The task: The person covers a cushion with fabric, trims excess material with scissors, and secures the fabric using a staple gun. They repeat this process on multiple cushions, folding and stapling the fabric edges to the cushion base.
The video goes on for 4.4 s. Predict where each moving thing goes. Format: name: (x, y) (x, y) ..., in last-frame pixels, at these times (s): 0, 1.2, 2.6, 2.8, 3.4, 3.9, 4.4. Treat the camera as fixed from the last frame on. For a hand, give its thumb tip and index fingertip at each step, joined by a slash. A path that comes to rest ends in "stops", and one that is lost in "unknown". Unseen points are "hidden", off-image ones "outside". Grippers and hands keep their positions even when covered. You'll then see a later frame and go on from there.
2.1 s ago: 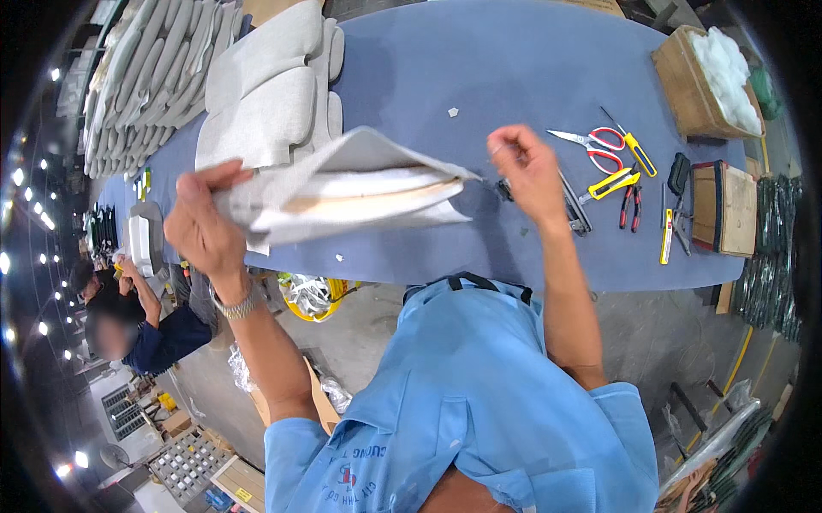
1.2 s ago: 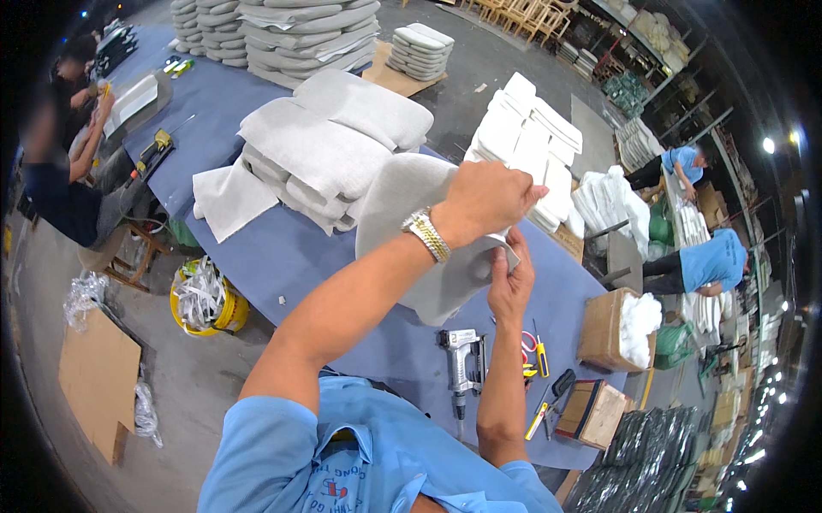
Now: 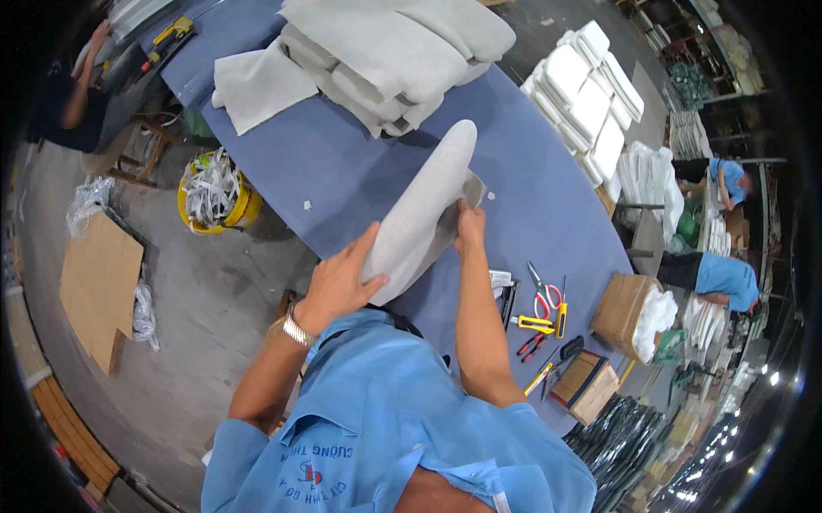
cushion with light gray fabric cover: (421, 212) (424, 199) (447, 216) (435, 225) (431, 204) stops
left hand: (386, 280)/(374, 221) (403, 240)/(379, 189) (349, 239)/(371, 238) (351, 275)/(338, 256) (375, 268)/(354, 238) (375, 267)/(356, 237) (376, 272)/(366, 239)
right hand: (463, 192)/(459, 197) (461, 184)/(444, 209) (404, 221)/(409, 250) (383, 205)/(387, 229) (381, 250)/(386, 243) (374, 257)/(383, 244) (381, 258)/(388, 256)

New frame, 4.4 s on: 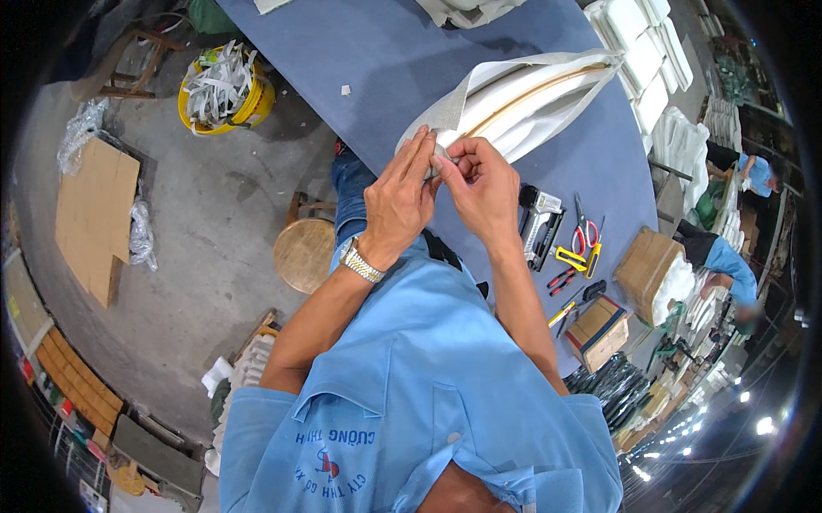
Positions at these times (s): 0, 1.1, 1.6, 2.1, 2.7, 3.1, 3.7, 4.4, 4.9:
cushion with light gray fabric cover: (514, 105) (518, 86) (509, 124) (512, 125) (517, 116) (517, 111) (516, 112) (517, 112) (515, 124)
silver and black pneumatic staple gun: (539, 221) (539, 221) (534, 231) (573, 240) (478, 215) (476, 219) (467, 219) (463, 214) (484, 229)
left hand: (435, 175)/(432, 133) (417, 169)/(421, 129) (435, 184)/(449, 154) (430, 179)/(438, 147) (418, 182)/(432, 145) (410, 182)/(428, 142) (409, 189)/(425, 147) (402, 187)/(414, 131) (419, 196)/(411, 141)
right hand: (445, 159)/(453, 158) (435, 146)/(444, 137) (534, 236)/(553, 223) (563, 239)/(570, 224) (463, 231)/(471, 195) (463, 238)/(471, 195) (458, 235)/(463, 200) (454, 233)/(460, 194) (471, 246)/(478, 213)

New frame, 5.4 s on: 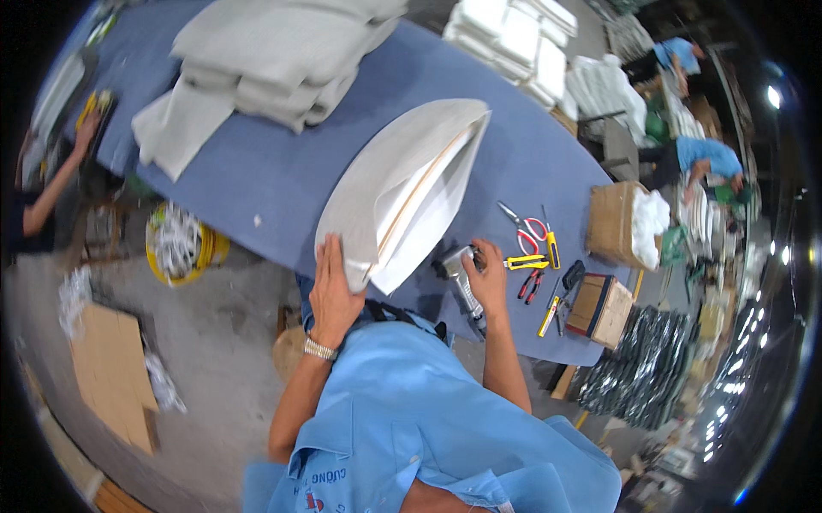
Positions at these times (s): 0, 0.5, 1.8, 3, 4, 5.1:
cushion with light gray fabric cover: (401, 192) (405, 188) (385, 261) (405, 238) (363, 257) (367, 258)
left hand: (361, 282)/(335, 236) (356, 286)/(342, 237) (423, 276)/(436, 216) (391, 264)/(436, 229) (451, 230)/(442, 194) (451, 235)/(445, 197)
right hand: (464, 261)/(475, 244) (481, 133)/(486, 130) (443, 238)/(449, 242) (445, 239)/(438, 254) (457, 228)/(443, 240) (469, 252)/(461, 245)

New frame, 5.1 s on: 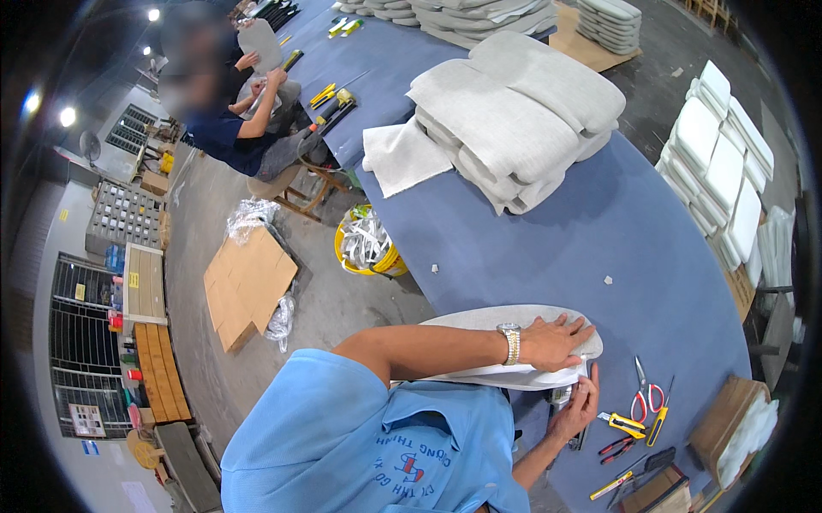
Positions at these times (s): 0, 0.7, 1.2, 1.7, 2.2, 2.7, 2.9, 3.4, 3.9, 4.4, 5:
cushion with light gray fabric cover: (501, 346) (501, 344) (501, 343) (502, 343) (496, 343) (515, 345) (519, 345) (524, 340) (514, 336) (480, 353) (535, 336)
silver and black pneumatic staple gun: (568, 410) (570, 408) (586, 418) (586, 421) (579, 422) (563, 406) (562, 402) (559, 400) (562, 387) (552, 425) (552, 425)
left hand: (575, 364)/(590, 328) (571, 371)/(590, 334) (571, 371)/(590, 332) (570, 371)/(590, 332) (567, 374)/(588, 334) (552, 362)/(580, 324) (545, 360)/(582, 325) (536, 361)/(581, 325) (543, 351)/(578, 315) (555, 391)/(584, 333) (459, 308)/(455, 295)
right hand: (584, 387)/(582, 377) (555, 416)/(580, 404) (584, 411)/(595, 411) (573, 422)/(588, 416) (561, 423)/(582, 413) (544, 406)/(559, 399) (544, 405)/(562, 396) (541, 405)/(564, 389) (539, 395)/(564, 382) (605, 388)/(613, 375) (650, 335)/(656, 323)

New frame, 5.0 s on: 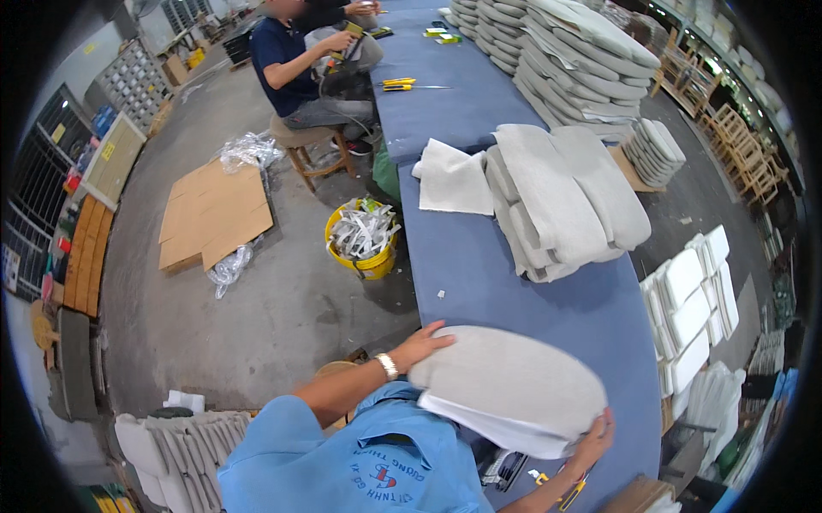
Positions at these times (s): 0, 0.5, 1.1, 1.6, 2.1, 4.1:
cushion with light gray fabric cover: (507, 387) (547, 389) (553, 399) (555, 386) (554, 388) (567, 350)
left hand: (454, 338)/(445, 325) (506, 359)/(489, 342) (504, 375)/(495, 370) (485, 406)/(507, 365) (487, 407)/(507, 365) (503, 352)/(507, 333)
right hand: (599, 417)/(605, 410) (525, 422)/(530, 423) (523, 414)/(512, 421) (521, 387)/(509, 399) (514, 397)/(501, 413) (508, 358)/(497, 360)

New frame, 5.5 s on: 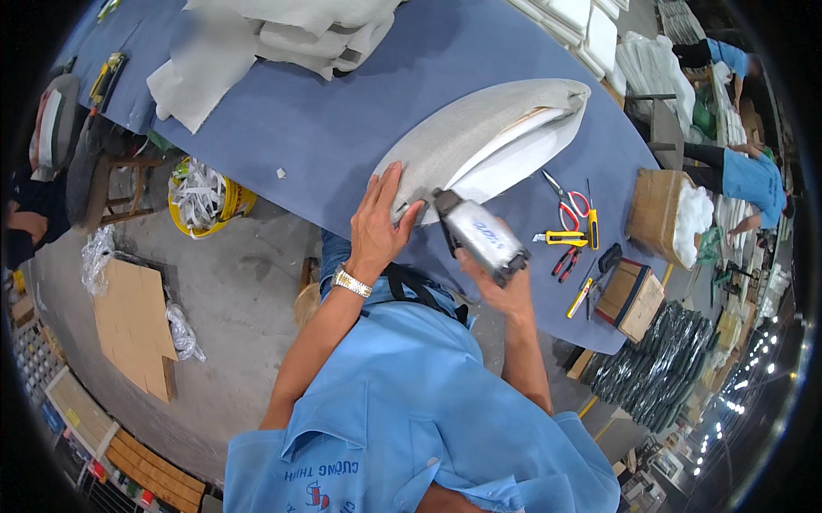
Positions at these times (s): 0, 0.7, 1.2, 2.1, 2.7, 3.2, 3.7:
cushion with light gray fabric cover: (482, 145) (478, 145) (480, 151) (463, 107) (381, 139) (327, 172) (380, 135)
silver and black pneumatic staple gun: (480, 236) (449, 244) (443, 261) (485, 218) (485, 218) hidden hidden
left hand: (416, 206)/(398, 165) (405, 221)/(400, 166) (405, 232)/(397, 177) (376, 165)/(366, 122) (272, 186)/(274, 146) (306, 189)/(306, 146) (301, 186)/(292, 142)
right hand: (459, 258)/(474, 233) (441, 260)/(445, 233) (431, 278)/(436, 243) (468, 197)/(476, 183) unknown

